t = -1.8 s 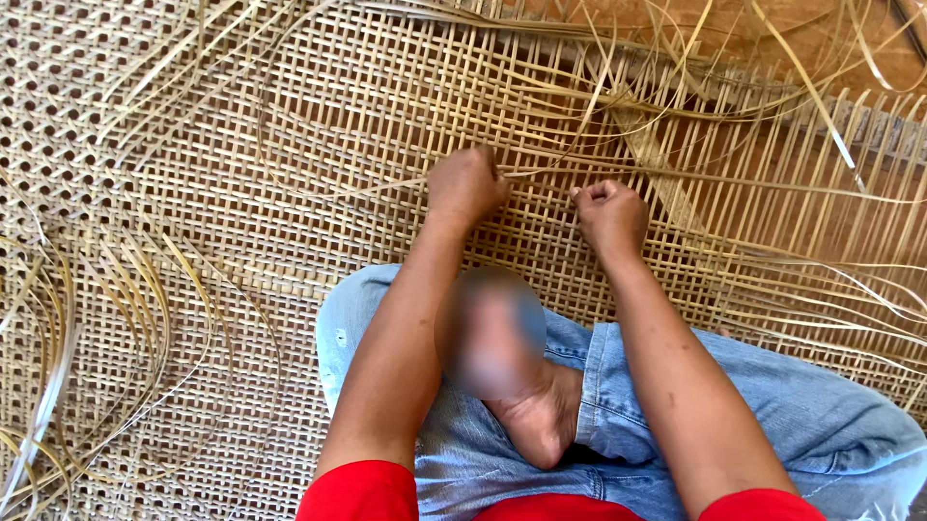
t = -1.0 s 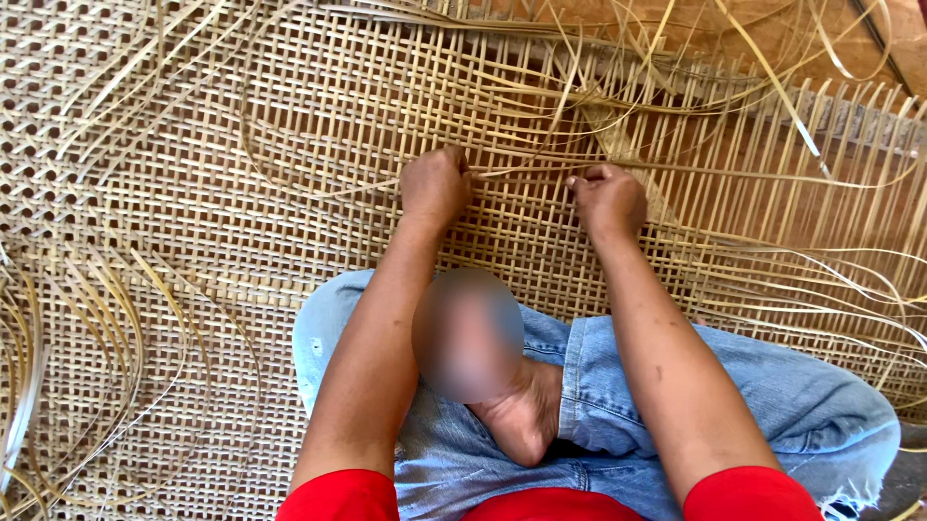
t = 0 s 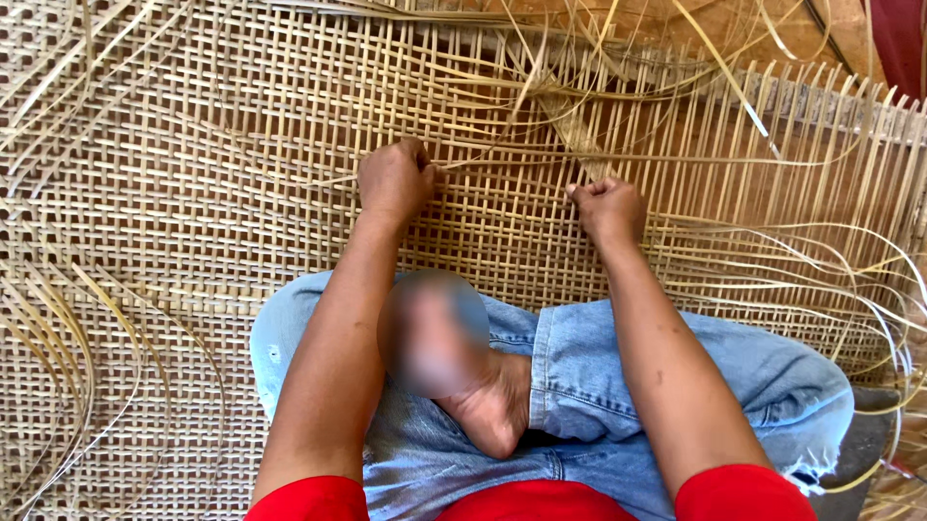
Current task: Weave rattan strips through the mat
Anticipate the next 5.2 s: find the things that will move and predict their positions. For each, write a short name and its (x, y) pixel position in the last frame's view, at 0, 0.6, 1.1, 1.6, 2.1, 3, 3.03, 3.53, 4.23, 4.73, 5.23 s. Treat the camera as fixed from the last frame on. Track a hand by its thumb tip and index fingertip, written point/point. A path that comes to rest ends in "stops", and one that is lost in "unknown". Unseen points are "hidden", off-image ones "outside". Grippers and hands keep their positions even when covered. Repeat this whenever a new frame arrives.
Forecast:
long thin rattan strip: (452, 168) (460, 166) (469, 167) (469, 167) (480, 168) (509, 167) (512, 167) (517, 166) (550, 168) stops
left hand: (431, 170)/(424, 169) (439, 173)/(430, 171) (446, 176)/(438, 175) (430, 174)/(420, 173) (439, 174)/(427, 175) (440, 175)/(432, 173) (443, 175)/(435, 173) (448, 168)/(434, 166) (414, 174)/(391, 167) (399, 174)/(356, 167) (337, 154)/(323, 168)
right hand: (572, 197)/(580, 201) (598, 187)/(599, 186) (600, 162)/(607, 156) (608, 172)/(619, 170) (635, 183)/(640, 181) (661, 171)/(660, 174) (664, 175)/(664, 179) (672, 181)/(677, 181) (691, 208)/(690, 210) (752, 215)/(761, 215) (772, 192)/(772, 197)

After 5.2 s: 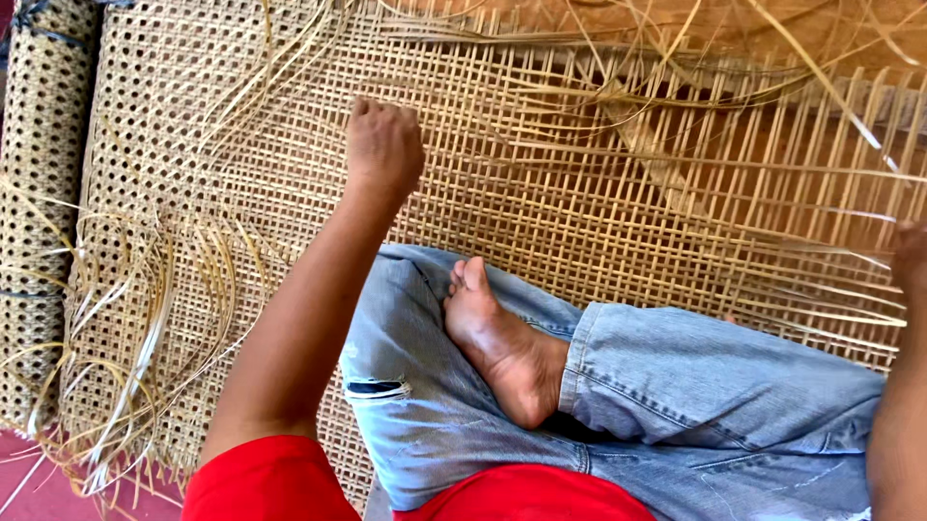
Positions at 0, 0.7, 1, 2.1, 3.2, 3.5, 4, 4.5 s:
long thin rattan strip: (637, 181) (616, 175) (632, 165) (642, 183) (644, 187) (643, 187) (622, 188) (608, 194)
left hand: (408, 134)/(398, 146) (477, 110)/(501, 98) (507, 113)/(503, 106) (515, 180)/(529, 169) (528, 178)/(529, 165) (528, 179)/(528, 167) (539, 188)/(539, 172) (541, 204)/(537, 193)
right hand: (909, 218)/(908, 224) (836, 213)/(840, 221) (764, 211)/(770, 207) (794, 213)/(809, 232) (786, 210)/(799, 231) (787, 212)/(805, 237) (706, 210)/(717, 200) (661, 236)/(674, 231)

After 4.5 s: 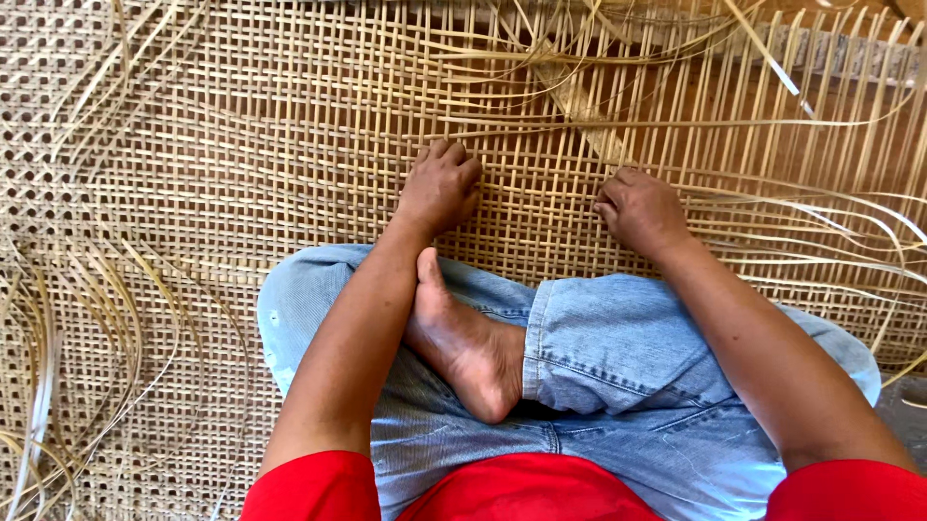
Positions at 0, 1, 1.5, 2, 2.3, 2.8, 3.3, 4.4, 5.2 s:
long thin rattan strip: (543, 171) (524, 176) (545, 172) (539, 170) (494, 162) (454, 157) (471, 160) hidden hidden
long thin rattan strip: hidden hidden hidden hidden hidden hidden hidden (466, 278) (273, 143)
left hand: (475, 189)/(470, 177) (477, 181)/(477, 178) (476, 187)/(474, 173) (476, 196)/(474, 165) (435, 165)/(425, 140) (440, 163)/(421, 146) (459, 158)/(450, 144) (504, 322)/(470, 237) (445, 206)/(436, 188)
right hand: (599, 209)/(611, 202) (557, 199)/(572, 199) (614, 195)/(624, 186) (598, 189)/(609, 181) (540, 176)/(547, 162) (471, 161)/(475, 148) (483, 171)/(482, 166) (442, 254)/(441, 250) (567, 218)/(561, 215)

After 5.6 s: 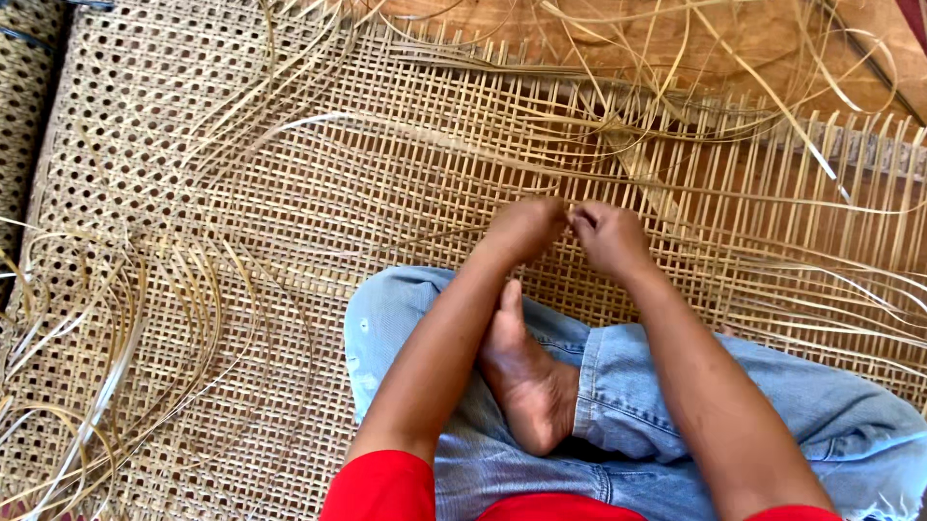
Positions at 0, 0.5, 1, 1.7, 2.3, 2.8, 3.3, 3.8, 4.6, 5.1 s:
long thin rattan strip: (326, 119) (306, 98) (290, 111) (274, 123) (269, 127) (265, 133) (259, 149) (255, 164) (302, 189) (332, 192)
left hand: (563, 225)/(558, 219) (529, 195)/(519, 199) (517, 191)/(512, 193) (507, 189)/(511, 187) (501, 192)/(495, 188) (501, 185)/(491, 185) (500, 186)/(494, 184) (500, 184)/(495, 183) (515, 186)/(511, 183) (501, 181)/(498, 181)
right hand: (574, 224)/(569, 225) (537, 209)/(533, 194) (536, 200)/(542, 198) (556, 189)/(556, 188) (566, 187)/(573, 187) (583, 195)/(591, 196) (585, 188)/(592, 188) (586, 189)/(592, 192) (625, 198)/(623, 202) (632, 205)/(633, 206)

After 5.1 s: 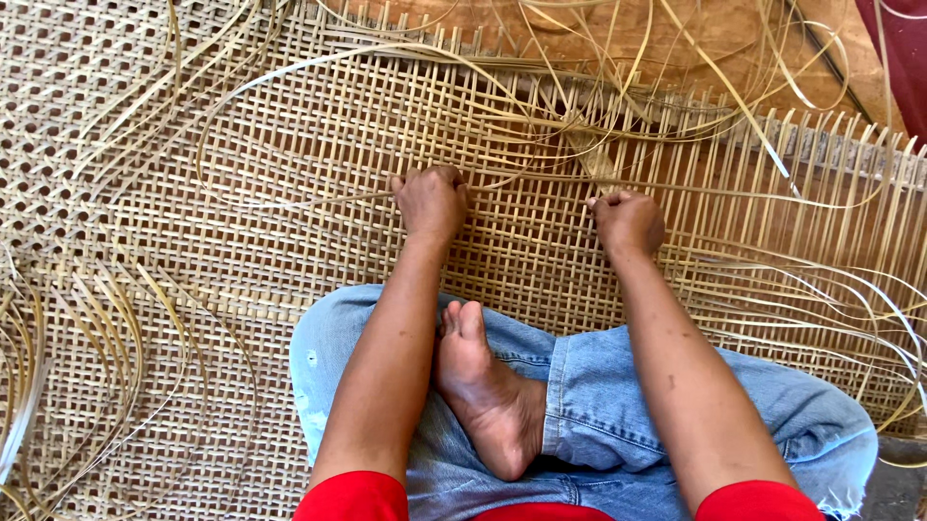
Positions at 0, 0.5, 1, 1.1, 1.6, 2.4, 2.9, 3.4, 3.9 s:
long thin rattan strip: (268, 204) (310, 199) (353, 194) (369, 194) (382, 194) (409, 194) (436, 189) (478, 188) (606, 204)
left hand: (461, 188)/(458, 188) (469, 190)/(465, 190) (478, 192)/(477, 191) (483, 193)/(480, 191) (465, 189)/(459, 187) (488, 192)/(482, 190) (483, 190)/(481, 186) (480, 192)/(478, 187) (477, 171)/(473, 170)
right hand: (598, 209)/(599, 210) (618, 202)/(623, 194) (621, 190)/(624, 186) (635, 196)/(633, 196) (632, 193)/(636, 191) (672, 209)/(672, 207) (684, 208)/(684, 207) (684, 215)/(689, 213) (850, 245)/(853, 244)

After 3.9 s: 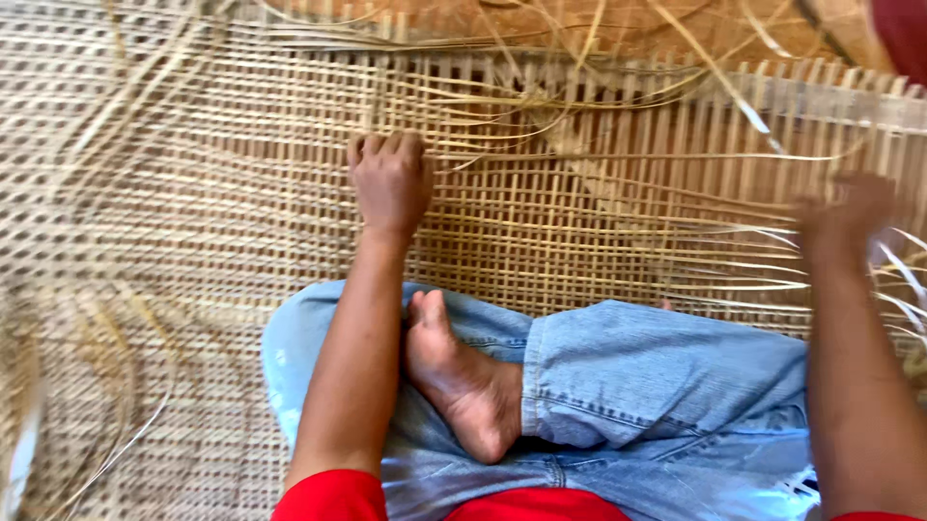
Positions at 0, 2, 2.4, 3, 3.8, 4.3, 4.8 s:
long thin rattan strip: (579, 177) (567, 179) (581, 187) (571, 181) (581, 190) (586, 191) (591, 192)
left hand: (420, 156)/(416, 155) (454, 177)/(450, 164) (462, 185)/(455, 166) (470, 182)/(443, 162) (487, 189)/(502, 172) (501, 187)/(515, 166) (519, 187)/(529, 167)
right hand: (828, 194)/(830, 194) (693, 192)/(699, 206) unknown

